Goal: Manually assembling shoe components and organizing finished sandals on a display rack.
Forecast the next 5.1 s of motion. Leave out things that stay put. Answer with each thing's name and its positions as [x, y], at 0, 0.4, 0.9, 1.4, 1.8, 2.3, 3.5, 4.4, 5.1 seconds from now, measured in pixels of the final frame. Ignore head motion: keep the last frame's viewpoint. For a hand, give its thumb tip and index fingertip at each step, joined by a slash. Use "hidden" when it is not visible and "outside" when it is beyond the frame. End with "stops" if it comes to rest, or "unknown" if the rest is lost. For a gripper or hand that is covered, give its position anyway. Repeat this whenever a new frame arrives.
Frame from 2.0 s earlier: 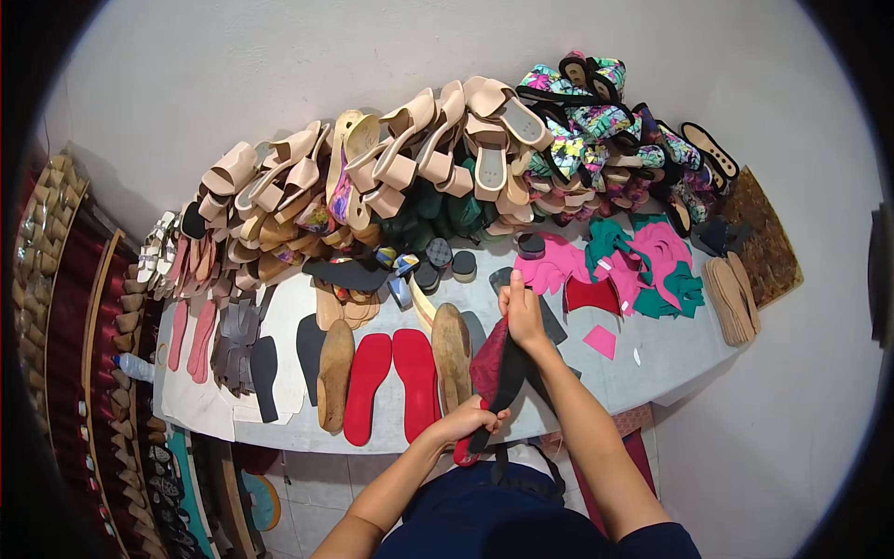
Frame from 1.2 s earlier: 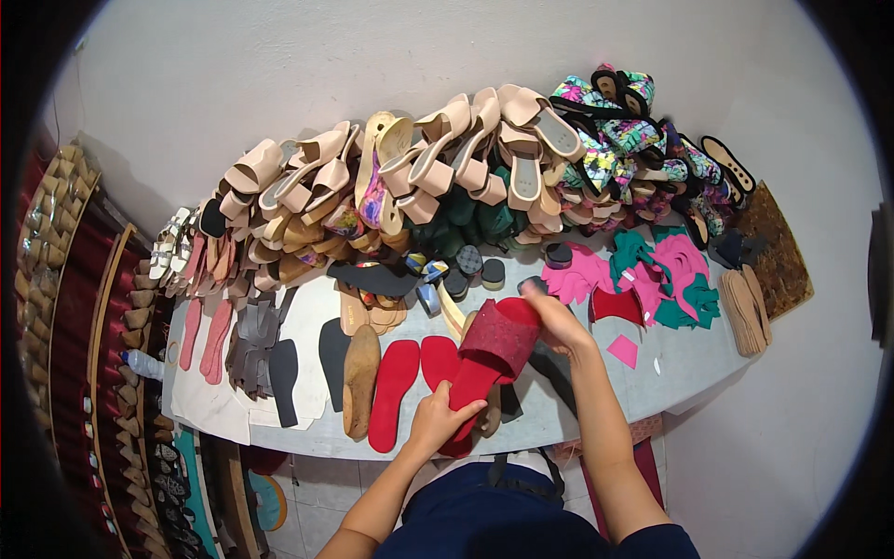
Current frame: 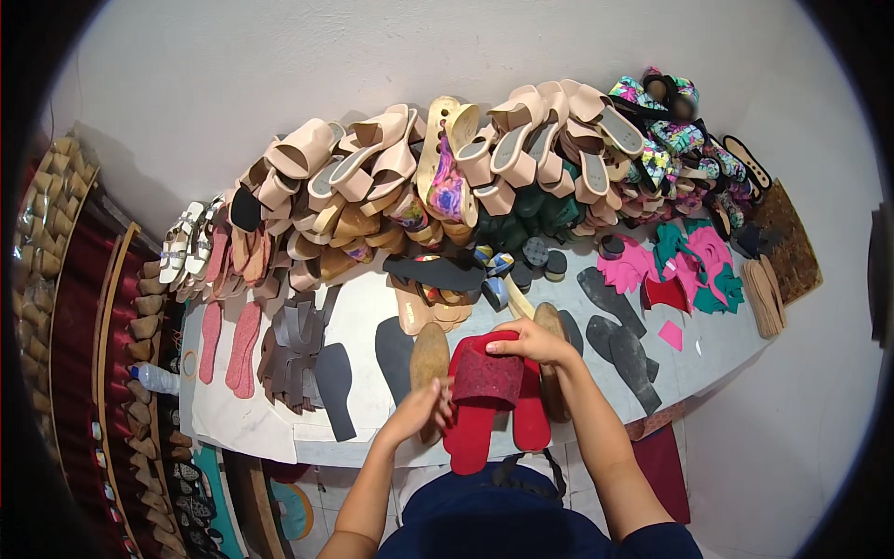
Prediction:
red slide sandal with glittery strap: [481, 397] [459, 400] [454, 398] [455, 403] [455, 404] [455, 407] [449, 403] [463, 410] [522, 387]
left hand: [438, 381]/[457, 388] [432, 346]/[438, 348] [429, 344]/[435, 350] [429, 354]/[439, 355] [430, 356]/[435, 352] [433, 359]/[438, 357] [423, 353]/[416, 359] [441, 353]/[471, 356] [527, 412]/[521, 388]
right hand: [490, 350]/[482, 346] [457, 349]/[463, 344] [453, 344]/[458, 328] [449, 354]/[454, 343] [453, 356]/[458, 347] [449, 356]/[454, 347] [440, 350]/[443, 339] [457, 357]/[460, 349] [528, 324]/[526, 318]

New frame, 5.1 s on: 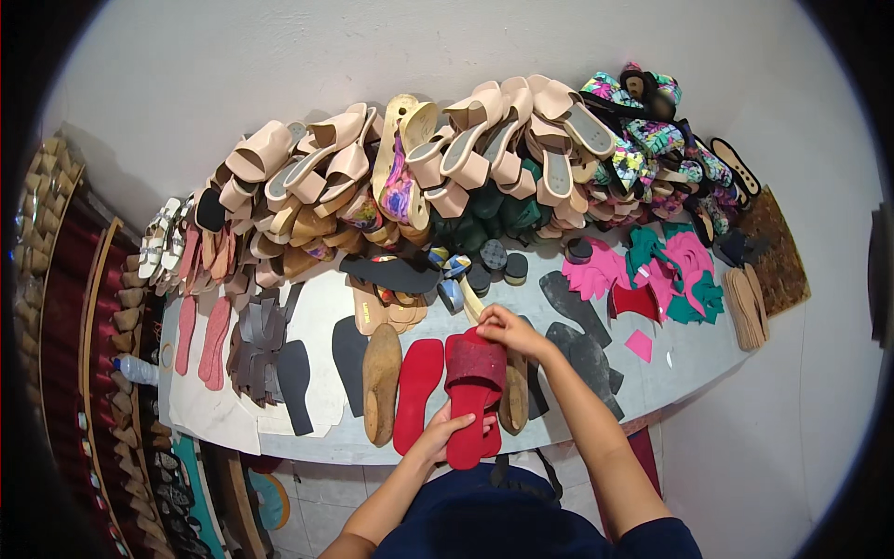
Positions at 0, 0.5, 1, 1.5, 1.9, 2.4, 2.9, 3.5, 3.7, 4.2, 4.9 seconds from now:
red slide sandal with glittery strap: [472, 393] [476, 381] [487, 357] [501, 363] [511, 376] [551, 366] [565, 347] [548, 364] stops
multicolored block heel: [515, 268] [514, 269] [546, 329] [550, 397] [557, 411] [557, 411] [557, 411] [559, 425] [562, 424] [559, 427] hidden
black rubber outsole: [585, 363] [585, 363] [585, 363] [585, 363] [587, 353] [618, 344] [609, 344] stops
left hand: [475, 419]/[473, 393] [487, 404]/[480, 381] [500, 384]/[494, 361] [509, 387]/[508, 366] [518, 402]/[517, 378] [559, 381]/[557, 366] [553, 388]/[541, 375] [540, 415]/[534, 405] [546, 413]/[537, 402] stops
right hand: [480, 329]/[480, 323] [509, 281]/[518, 250] [544, 352]/[545, 314] [558, 414]/[548, 383] [575, 406]/[568, 376] [593, 364]/[589, 348] [576, 375]/[566, 365] [559, 395]/[552, 386] [560, 392]/[552, 382] [558, 387]/[554, 377] [557, 383]/[565, 365]

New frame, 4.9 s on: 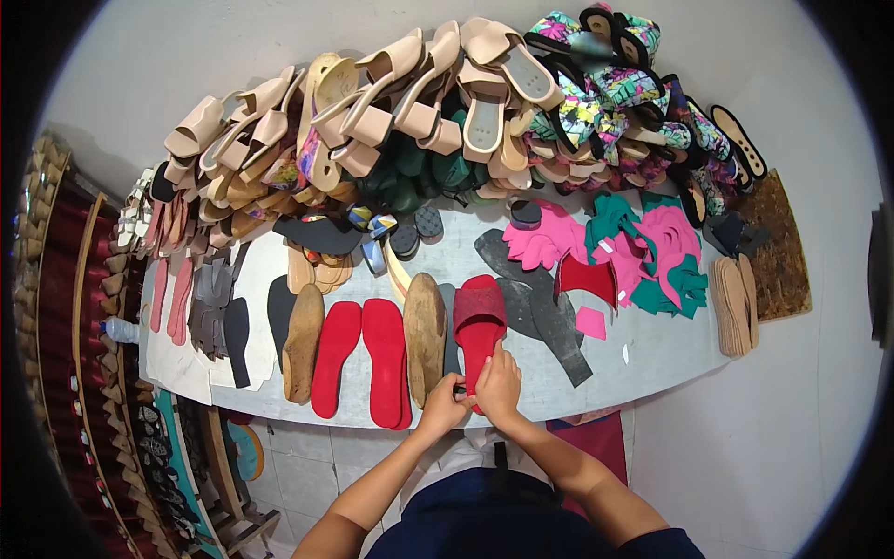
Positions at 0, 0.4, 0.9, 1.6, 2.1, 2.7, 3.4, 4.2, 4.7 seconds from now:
red slide sandal with glittery strap: [479, 335] [481, 338] [482, 341] [350, 334] [194, 450] [137, 448] [66, 346] stops
left hand: [475, 398]/[465, 382] [471, 395]/[462, 385] [490, 392]/[485, 392] [405, 402]/[398, 378] [242, 472]/[246, 461] [167, 460]/[173, 453] [73, 347]/[80, 347] [80, 349]/[80, 354] [81, 352]/[82, 357]
right hand: [488, 361]/[500, 342] [495, 379]/[502, 363] [494, 389]/[490, 381] [413, 396]/[405, 363] [244, 464]/[242, 448] [167, 453]/[166, 447] [75, 341]/[75, 338] [71, 342]/[74, 342] [78, 341]/[83, 336]

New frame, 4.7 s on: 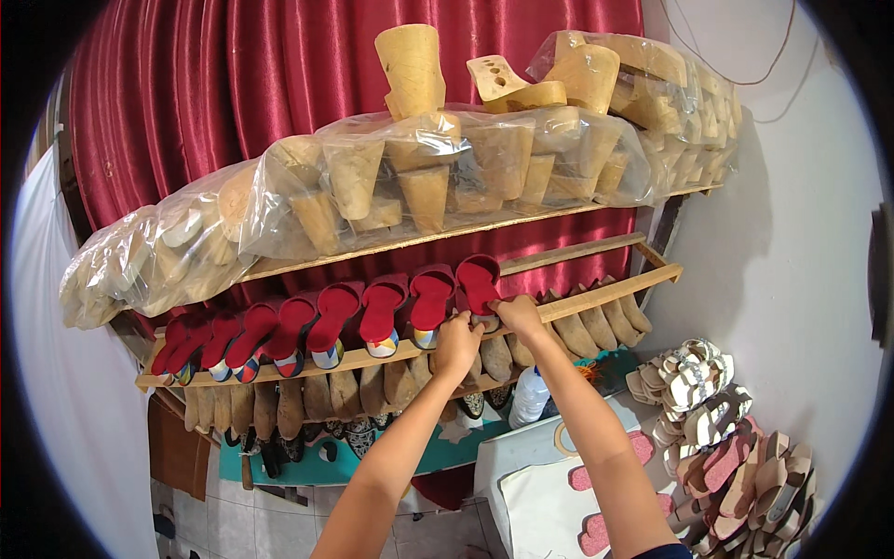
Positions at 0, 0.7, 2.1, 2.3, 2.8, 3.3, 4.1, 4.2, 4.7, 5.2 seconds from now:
left hand: [482, 323]/[470, 320] [488, 359]/[484, 335] unknown
right hand: [492, 304]/[501, 310] [495, 342]/[502, 319] unknown

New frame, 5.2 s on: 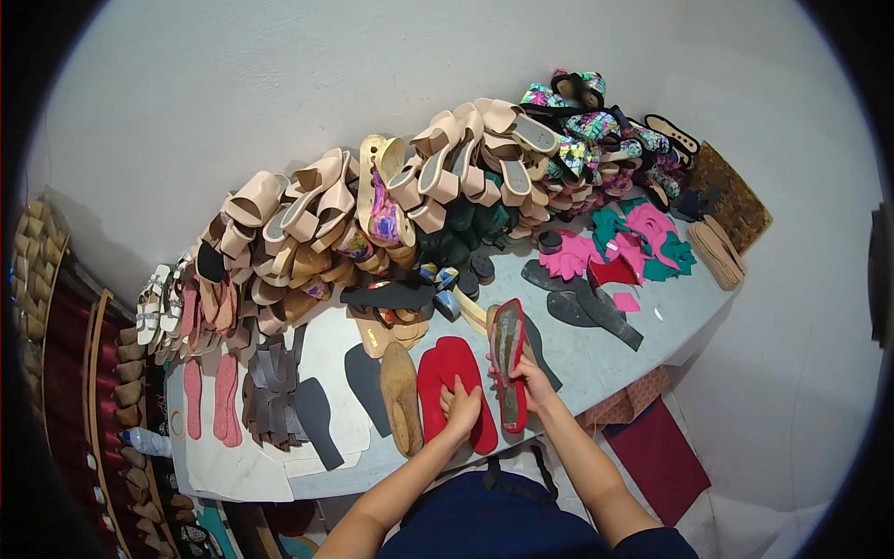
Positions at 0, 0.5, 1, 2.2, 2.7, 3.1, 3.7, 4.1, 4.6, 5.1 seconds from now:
red insole: [508, 366] [447, 371] [474, 372] [529, 327] [528, 313] [527, 302] [535, 295] hidden hidden hidden
red insole: [465, 391] [479, 380] stops
wooden shoe last: [508, 346] [505, 349] [510, 360] [515, 375] [543, 372] [545, 366] stops
red glittery strap piece: [613, 273] [613, 273] [613, 273] [618, 271] [542, 287] [557, 318] stops
left hand: [480, 388]/[451, 374] [412, 354]/[465, 359] [443, 355]/[485, 357] [491, 348]/[535, 342] [525, 340]/[566, 340] [536, 332]/[566, 337] [559, 348]/[569, 344] [533, 338]/[569, 334] [538, 331]/[564, 338] [529, 339]/[560, 342]
right hand: [513, 373]/[498, 349] [502, 370]/[508, 341] [523, 366]/[530, 342] [590, 270]/[599, 253] [572, 286]/[554, 265] [587, 315]/[573, 302] [590, 314]/[577, 296] [582, 321]/[572, 304] [580, 316]/[568, 302] [571, 319]/[565, 308]

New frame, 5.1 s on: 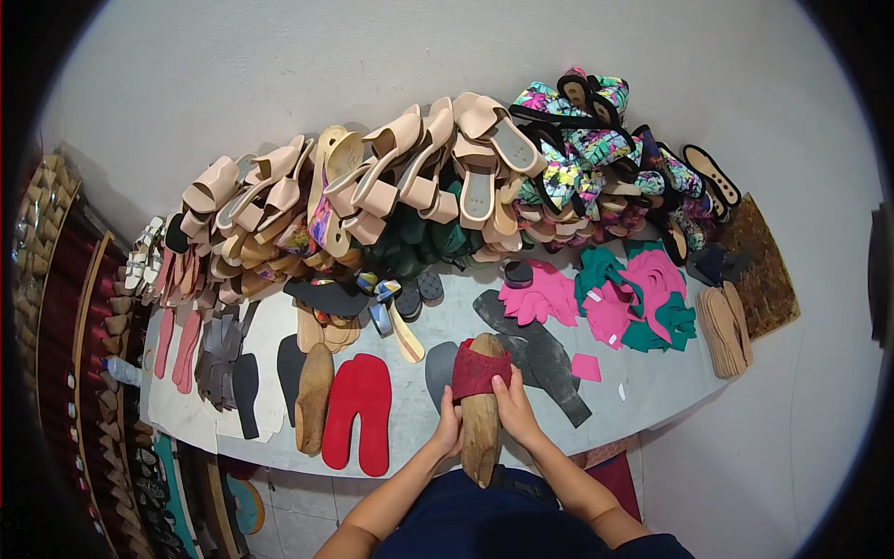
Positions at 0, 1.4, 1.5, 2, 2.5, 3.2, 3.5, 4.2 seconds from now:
red insole: hidden [465, 347] [465, 346] [447, 355] [459, 352] [468, 351] [471, 351] [447, 357]
red glittery strap piece: [481, 372] [475, 381] [476, 382] [469, 387] [479, 385] [486, 384] [489, 384] [470, 385]
left hand: [446, 385]/[490, 393] [443, 382]/[442, 384] [445, 382]/[441, 385] [437, 380]/[436, 383] [446, 379]/[456, 374] [461, 372]/[471, 361] [457, 370]/[463, 365] [461, 360]/[459, 370]
right hand: [497, 379]/[502, 361] [496, 379]/[498, 366] [495, 379]/[498, 366] [480, 389]/[488, 367] [496, 385]/[495, 366] [503, 386]/[499, 362] [505, 385]/[499, 363] [486, 381]/[479, 368]

